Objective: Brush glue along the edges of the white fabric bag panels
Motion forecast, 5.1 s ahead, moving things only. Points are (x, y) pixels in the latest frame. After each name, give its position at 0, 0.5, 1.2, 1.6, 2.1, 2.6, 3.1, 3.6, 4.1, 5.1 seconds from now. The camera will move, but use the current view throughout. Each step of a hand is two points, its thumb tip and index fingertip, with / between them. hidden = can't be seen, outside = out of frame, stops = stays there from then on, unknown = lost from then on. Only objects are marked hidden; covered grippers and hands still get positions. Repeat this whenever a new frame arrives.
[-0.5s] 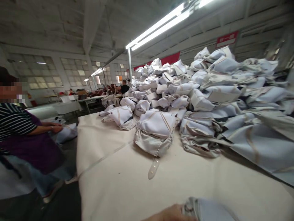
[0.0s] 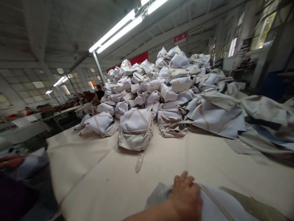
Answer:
white and grey fabric bag panel: (202, 206) outside outside outside outside outside outside outside outside outside
left hand: (204, 205)/(199, 187) outside/(244, 200) outside/(243, 209) outside/(246, 212) outside/(250, 214) outside/(249, 214) outside/(249, 214) outside/(250, 214) outside outside

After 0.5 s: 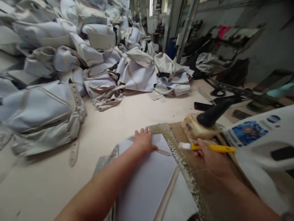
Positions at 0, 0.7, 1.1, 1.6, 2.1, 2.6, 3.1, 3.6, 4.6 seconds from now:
yellow-handled glue brush: hidden (177, 140) (175, 137) (181, 146) (184, 151) (187, 155) (191, 163) (201, 178) (233, 211)
left hand: (159, 147)/(153, 131) (159, 145)/(154, 135) (159, 145)/(155, 136) (160, 145)/(156, 136) (160, 145)/(156, 136) (160, 144)/(156, 136) (161, 144)/(156, 136) (183, 199)/(178, 185) (177, 180)/(177, 172)

